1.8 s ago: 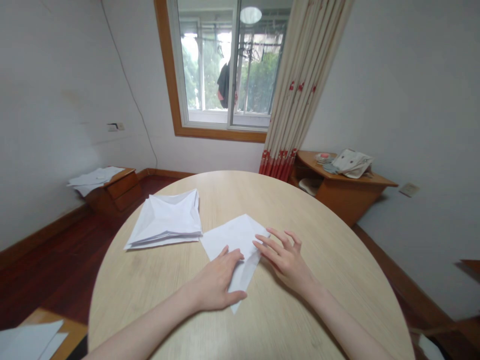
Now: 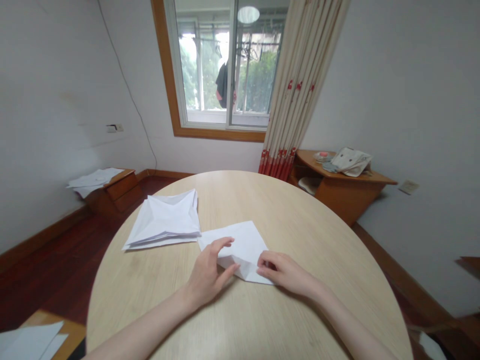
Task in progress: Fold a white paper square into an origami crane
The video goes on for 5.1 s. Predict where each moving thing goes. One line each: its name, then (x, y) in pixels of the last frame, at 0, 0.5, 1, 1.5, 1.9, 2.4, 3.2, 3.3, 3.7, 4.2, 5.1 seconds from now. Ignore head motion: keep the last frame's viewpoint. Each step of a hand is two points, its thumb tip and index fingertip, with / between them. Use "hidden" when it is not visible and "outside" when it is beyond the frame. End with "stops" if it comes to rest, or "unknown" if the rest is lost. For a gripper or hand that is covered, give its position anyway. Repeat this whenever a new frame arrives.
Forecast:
left hand: (234, 263)/(230, 239) (235, 266)/(246, 265) (240, 273)/(243, 270) (239, 272)/(245, 269) (239, 272)/(246, 269) (241, 272)/(246, 269) stops
right hand: (258, 270)/(262, 274) (257, 268)/(260, 272) (257, 266)/(260, 274) (256, 265)/(261, 275) (260, 270)/(260, 271) (253, 271)/(256, 276) (249, 277)/(256, 276) (250, 277)/(256, 274) (249, 277)/(257, 273) (259, 280)/(269, 273) (270, 279)/(279, 270)

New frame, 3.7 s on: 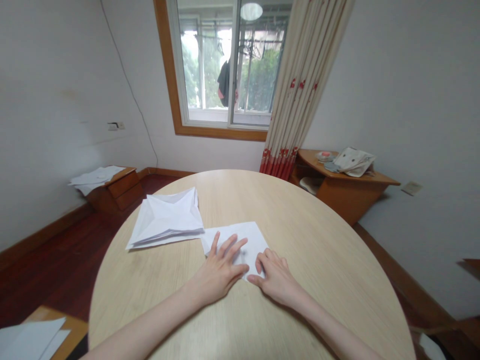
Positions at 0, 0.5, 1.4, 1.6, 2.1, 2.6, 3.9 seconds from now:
left hand: (243, 274)/(247, 270) (245, 275)/(249, 270) (244, 274)/(249, 270) (244, 274)/(249, 270) (243, 274)/(249, 270) (246, 277)/(249, 270) (228, 267)/(249, 272)
right hand: (251, 276)/(259, 273) (261, 279)/(271, 273) (271, 279)/(281, 270) (277, 284)/(285, 272) (286, 289)/(294, 272) (262, 258)/(258, 254) (260, 264)/(252, 249)

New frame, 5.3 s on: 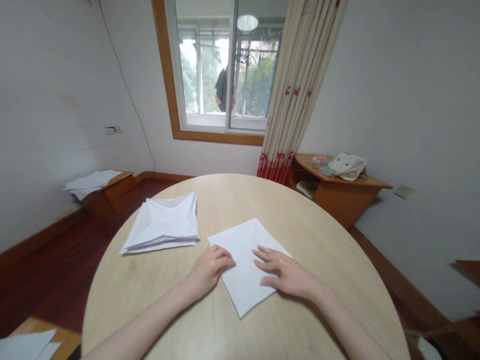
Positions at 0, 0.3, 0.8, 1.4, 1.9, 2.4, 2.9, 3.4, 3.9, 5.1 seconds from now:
white paper square: (247, 260) (248, 257) (249, 252) (248, 248) (248, 246) (245, 247) (244, 249) (241, 250) (238, 257) (234, 256)
left hand: (227, 262)/(236, 266) (228, 265)/(239, 266) (244, 291)/(245, 261) (238, 282)/(245, 269) (235, 273)/(239, 276) (238, 276)/(247, 273) (240, 289)/(251, 271) (246, 297)/(249, 272) (241, 286)/(248, 273) (242, 291)/(247, 270)
right hand: (258, 284)/(251, 264) (259, 299)/(252, 259) (253, 305)/(247, 255) (268, 290)/(249, 265) (268, 268)/(259, 267) (270, 250)/(270, 241) (266, 247)/(269, 231) (261, 249)/(265, 228) (251, 262)/(262, 229) (253, 259)/(264, 228)

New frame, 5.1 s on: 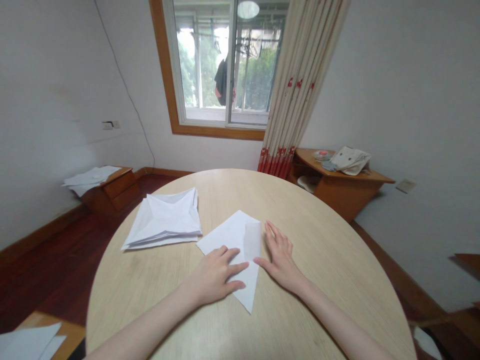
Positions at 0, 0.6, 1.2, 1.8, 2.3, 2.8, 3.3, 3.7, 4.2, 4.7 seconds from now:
left hand: (245, 286)/(250, 265) (241, 279)/(248, 263) (241, 280)/(248, 263) (241, 279)/(247, 263) (240, 279)/(247, 263) (240, 279)/(247, 262) (242, 278)/(246, 264) (247, 288)/(246, 267) (257, 319)/(257, 268) (258, 314)/(257, 276)
right hand: (256, 255)/(267, 224) (254, 251)/(261, 243) (255, 260)/(264, 269) (253, 275)/(266, 283) (253, 293)/(270, 298) (253, 306)/(273, 306) (251, 274)/(267, 285) (263, 257)/(249, 247) (259, 264)/(258, 262) (261, 260)/(261, 265)

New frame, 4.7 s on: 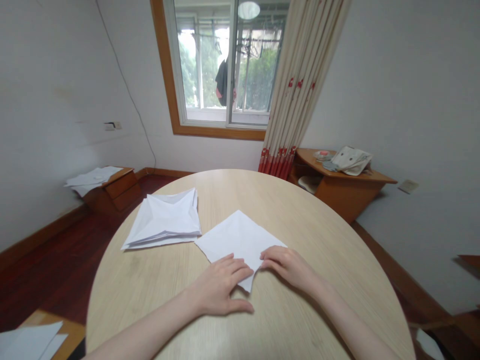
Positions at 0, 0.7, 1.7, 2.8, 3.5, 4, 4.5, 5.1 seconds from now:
left hand: (256, 314)/(256, 276) (236, 262)/(237, 264) (239, 270)/(247, 269) (248, 274)/(244, 267) (245, 275)/(245, 265) (245, 275)/(244, 259) stops
right hand: (260, 261)/(260, 265) (258, 267)/(262, 267) (255, 263)/(257, 267) (254, 262)/(256, 267) (253, 262)/(255, 267) (251, 271)/(253, 274) (248, 274)/(255, 274) (259, 276)/(261, 270)

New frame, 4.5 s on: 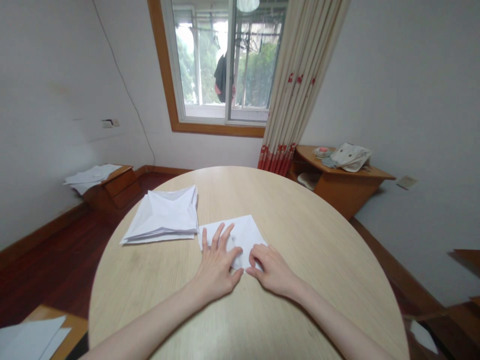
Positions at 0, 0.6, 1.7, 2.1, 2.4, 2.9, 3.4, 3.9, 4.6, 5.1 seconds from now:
white paper square: (237, 245) (238, 245) (239, 246) (240, 247) (238, 245) (238, 244) (237, 245) (237, 250) (243, 249) (247, 250)
left hand: (244, 269)/(242, 254) (242, 269)/(243, 255) (242, 269)/(243, 252) (241, 267)/(247, 245) (237, 260)/(245, 242) (226, 264)/(229, 240) (214, 254)/(228, 237) (239, 265)/(242, 262) (239, 275)/(244, 251) (225, 250)/(235, 245)
right hand: (247, 268)/(253, 268) (257, 270)/(260, 265) (276, 281)/(285, 262) (262, 248)/(256, 242) (254, 255)/(245, 246) (257, 253)/(249, 245) (257, 252)/(249, 244) (257, 253)/(249, 244) (258, 263)/(250, 241) (259, 262)/(253, 253)

